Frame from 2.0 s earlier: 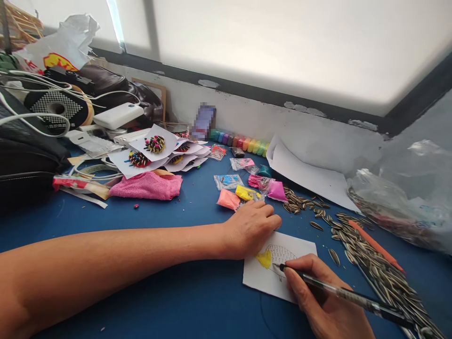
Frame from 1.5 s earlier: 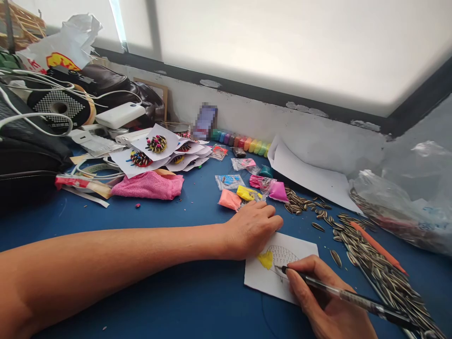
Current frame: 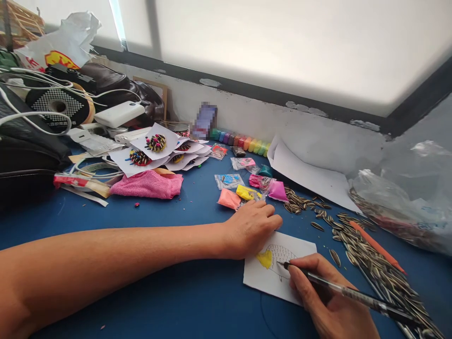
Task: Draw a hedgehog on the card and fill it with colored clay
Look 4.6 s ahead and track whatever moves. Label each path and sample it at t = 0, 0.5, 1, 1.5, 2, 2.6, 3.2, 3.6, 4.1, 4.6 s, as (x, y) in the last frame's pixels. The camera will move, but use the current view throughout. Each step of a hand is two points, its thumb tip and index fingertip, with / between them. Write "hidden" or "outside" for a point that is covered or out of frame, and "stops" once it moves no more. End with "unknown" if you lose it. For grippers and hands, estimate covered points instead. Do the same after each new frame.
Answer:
right hand: (291, 267)/(289, 273) (291, 267)/(289, 277) (291, 267)/(291, 280) (291, 269)/(290, 282) (297, 267)/(300, 287) (295, 267)/(294, 274) (293, 269)/(290, 275) (294, 270)/(291, 276) (294, 270)/(291, 280) (294, 274)/(292, 284)

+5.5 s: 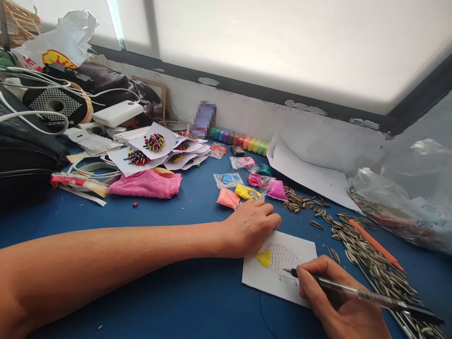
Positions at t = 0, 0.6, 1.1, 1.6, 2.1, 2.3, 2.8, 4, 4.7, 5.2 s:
right hand: (297, 269)/(298, 285) (296, 266)/(297, 276) (297, 266)/(296, 278) (296, 267)/(296, 280) (296, 269)/(297, 284) (294, 269)/(294, 283) (296, 271)/(299, 288) (300, 270)/(300, 277) stops

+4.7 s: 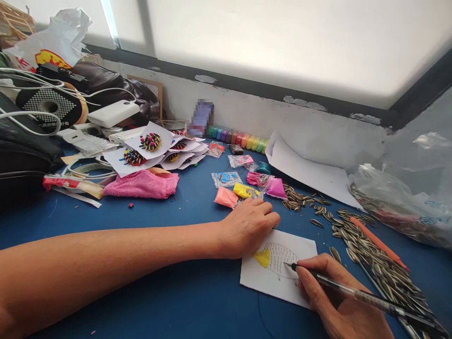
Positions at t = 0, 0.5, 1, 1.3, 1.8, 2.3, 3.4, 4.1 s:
right hand: (298, 269)/(297, 275) (299, 270)/(299, 278) (298, 270)/(298, 279) (300, 272)/(299, 283) (299, 272)/(298, 282) (300, 274)/(299, 288) unknown

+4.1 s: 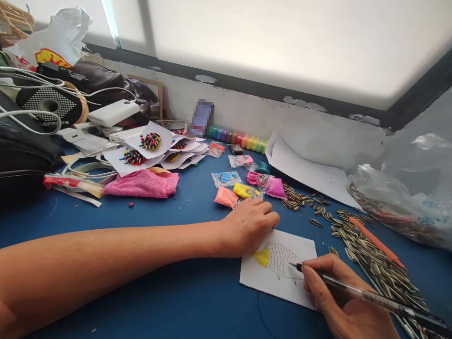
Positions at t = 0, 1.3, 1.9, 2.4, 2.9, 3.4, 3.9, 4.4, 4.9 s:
black and clear pen: (368, 296) (370, 295) (367, 296) (367, 297) (368, 297) (368, 298) (377, 295) (369, 293) (369, 295)

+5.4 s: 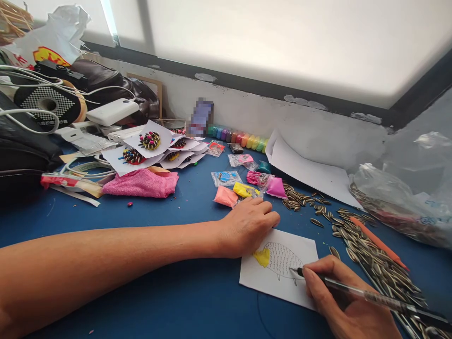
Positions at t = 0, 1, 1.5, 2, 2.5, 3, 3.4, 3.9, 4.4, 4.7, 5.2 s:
black and clear pen: (371, 297) (373, 298) (373, 298) (377, 296) (381, 293) (374, 296) (378, 299) (378, 298) (392, 304) (392, 307) (384, 304)
right hand: (304, 269)/(303, 281) (304, 270)/(306, 290) (305, 271)/(307, 292) unknown

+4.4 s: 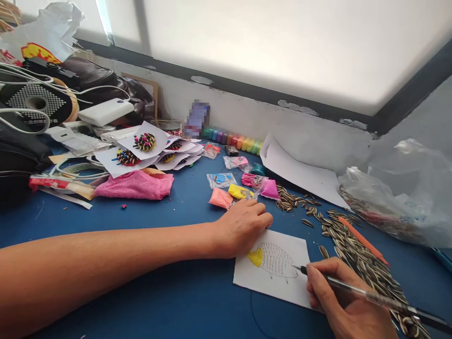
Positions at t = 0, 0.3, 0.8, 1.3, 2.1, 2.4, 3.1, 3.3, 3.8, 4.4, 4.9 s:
right hand: (305, 267)/(305, 280) (305, 269)/(307, 283) (303, 268)/(302, 281) (303, 269)/(304, 284) (306, 269)/(307, 285) (305, 269)/(306, 286) (302, 272)/(300, 287) (301, 274)/(299, 285) (300, 274)/(300, 288) (303, 270)/(303, 286) (302, 271)/(303, 290)

